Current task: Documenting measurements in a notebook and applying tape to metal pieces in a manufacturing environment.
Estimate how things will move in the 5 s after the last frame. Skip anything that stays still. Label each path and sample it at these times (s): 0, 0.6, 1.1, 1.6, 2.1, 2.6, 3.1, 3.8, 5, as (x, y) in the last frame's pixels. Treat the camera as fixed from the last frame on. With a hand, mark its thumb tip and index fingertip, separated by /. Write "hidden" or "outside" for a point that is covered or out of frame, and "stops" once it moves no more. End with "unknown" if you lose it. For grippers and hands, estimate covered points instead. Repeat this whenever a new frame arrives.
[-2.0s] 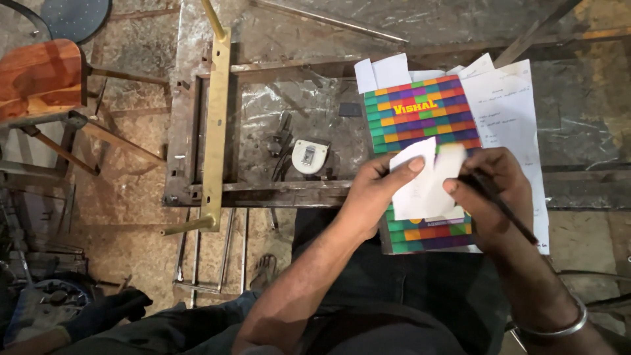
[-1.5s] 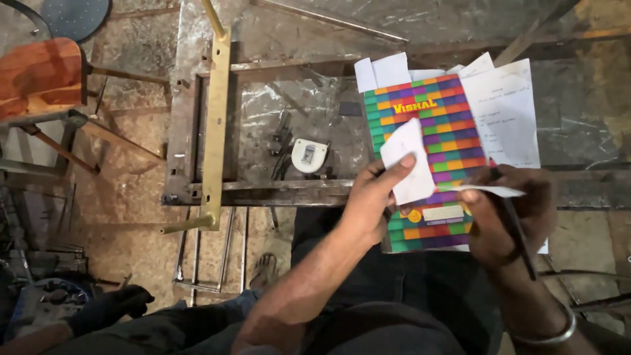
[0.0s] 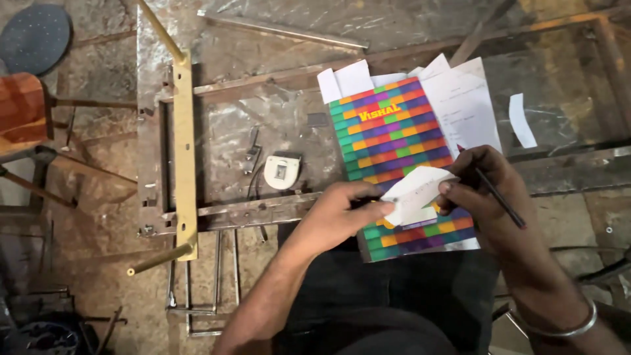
white paper label with handwriting: (416, 195) (403, 195) (398, 192) (403, 103) (443, 131) (473, 155) (448, 152) (399, 164) outside
black pen with red ends: (493, 189) (475, 188) (596, 138) (577, 225) (573, 245) (518, 206) (465, 202) (540, 112) hidden
left hand: (391, 208)/(389, 203) (377, 196)/(371, 193) (371, 192)/(365, 183) (373, 141)/(394, 129) (391, 157)/(416, 155) (419, 172)/(433, 184) (416, 181)/(421, 176) (369, 170)/(370, 178) (199, 70)/(195, 65)
right hand: (443, 187)/(453, 169) (441, 180)/(451, 162) (573, 131)/(591, 121) (493, 207)/(484, 197) (498, 218)/(503, 203) (463, 212)/(459, 200) (427, 207)/(426, 205) (553, 96)/(576, 112) outside

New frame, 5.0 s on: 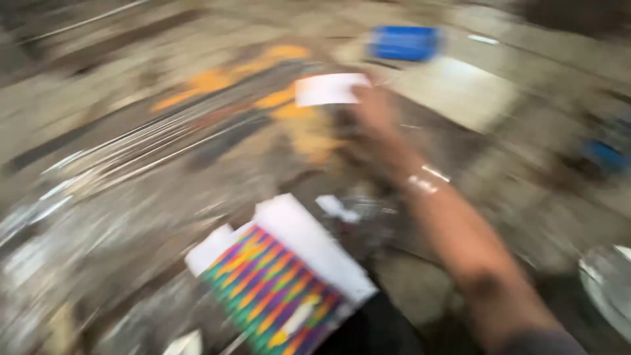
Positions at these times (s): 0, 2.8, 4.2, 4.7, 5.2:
white paper label with handwriting: (330, 90) hidden (357, 171) (312, 203) (316, 207)
gold metal bar with two prongs: hidden (238, 271) (273, 243) (253, 264) (265, 245)
left hand: (84, 295)/(82, 293) (244, 245)/(247, 236) (253, 290)/(237, 262) (259, 296)/(234, 256) (290, 253)/(268, 219)
right hand: (356, 104)/(354, 90) (184, 199)/(179, 182) (368, 171)/(367, 163) (319, 196)/(319, 187) (325, 196)/(324, 185)

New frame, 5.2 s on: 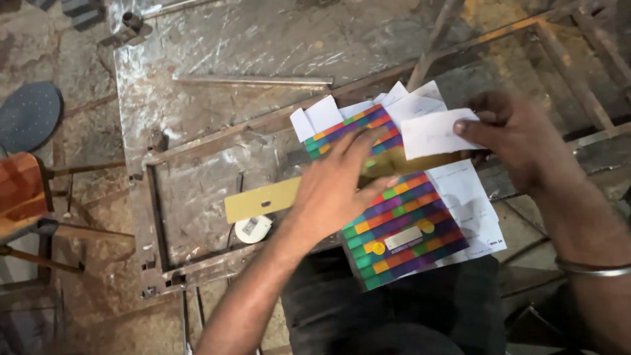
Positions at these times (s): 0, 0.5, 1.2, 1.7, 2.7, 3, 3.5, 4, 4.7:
white paper label with handwriting: (440, 133) (434, 150) (423, 157) (425, 158) (428, 158) (420, 150) (420, 149) (419, 146) (236, 209)
gold metal bar with two prongs: (375, 168) (392, 165) (386, 170) (385, 169) (385, 173) (377, 163) (378, 165) (377, 160) (199, 238)
left hand: (395, 185)/(381, 131) (410, 182)/(412, 140) (406, 178)/(405, 151) (413, 182)/(399, 142) (412, 181)/(390, 145) (402, 175)/(374, 161) (408, 174)/(386, 140) (409, 173)/(390, 136) (224, 254)/(196, 219)
right hand: (463, 124)/(465, 107) (441, 144)/(444, 124) (436, 167)/(430, 138) (438, 170)/(427, 137) (532, 82)/(537, 39) outside (454, 155)/(450, 129) (455, 155)/(448, 137) (287, 193)/(272, 179)

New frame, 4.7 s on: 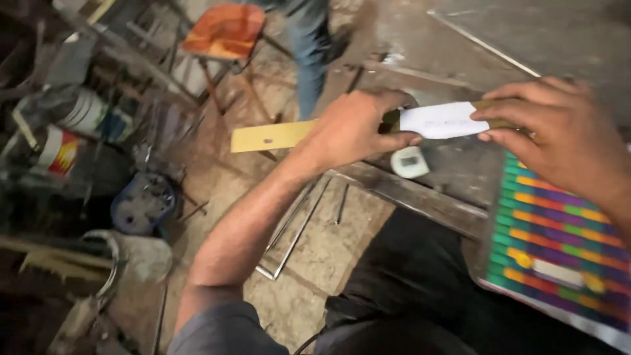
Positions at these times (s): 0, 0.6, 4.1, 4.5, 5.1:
white paper label with handwriting: (443, 120) (459, 123) (431, 110) (416, 112) (427, 106)
gold metal bar with two prongs: (392, 122) (421, 126) (386, 115) (369, 119) (385, 111)
left hand: (415, 146)/(411, 103) (418, 142)/(411, 119) (402, 130)/(396, 106) (392, 128)/(387, 102) (401, 127)/(391, 103)
right hand: (492, 141)/(488, 119) (511, 128)/(505, 122) unknown

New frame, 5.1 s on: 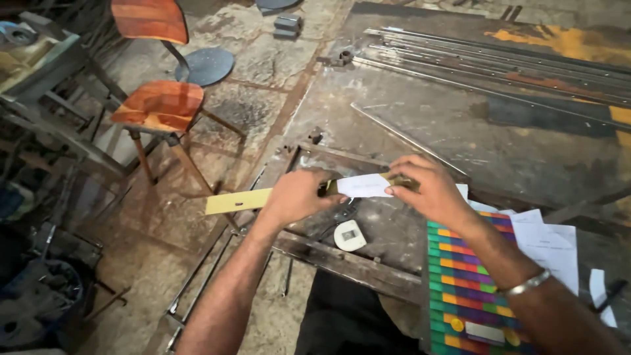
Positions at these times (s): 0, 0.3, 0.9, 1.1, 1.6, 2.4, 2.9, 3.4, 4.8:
right hand: (390, 192)/(392, 177) (394, 188)/(391, 179) (395, 199)/(399, 184) (392, 201)/(395, 189) (373, 201)/(370, 196) (404, 200)/(413, 181) (396, 200)/(414, 185) stops

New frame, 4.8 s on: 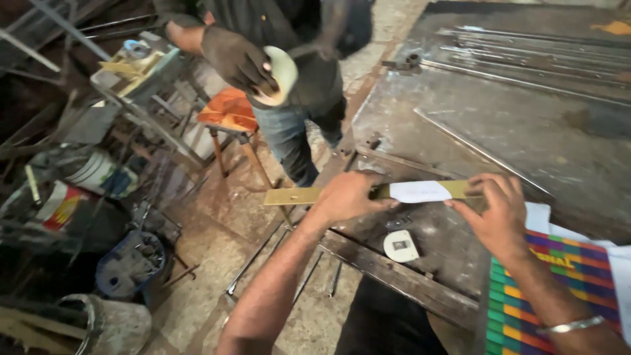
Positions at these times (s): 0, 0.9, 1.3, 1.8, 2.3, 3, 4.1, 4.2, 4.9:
white paper label with handwriting: (420, 191) (435, 186) (411, 182) (414, 187) (414, 187) (414, 187) (407, 190) (406, 189) (406, 197)
gold metal bar with two prongs: (385, 192) (453, 181) (383, 185) (382, 190) (380, 189) (379, 189) (378, 195) (376, 194) (370, 202)
left hand: (395, 207)/(389, 184) (396, 200)/(378, 153) (394, 196)/(385, 165) (389, 203)/(386, 175) (389, 202)/(385, 175) (389, 201)/(385, 175) (397, 208)/(399, 177) (396, 207)/(400, 181) (397, 213)/(391, 195)
right hand: (451, 204)/(473, 193) (447, 196)/(470, 181) (477, 198)/(469, 182) (445, 199)/(469, 187) (446, 200)/(470, 188) (444, 199)/(469, 188) (425, 184)/(452, 183) (425, 183)/(454, 182) (434, 214)/(422, 194)

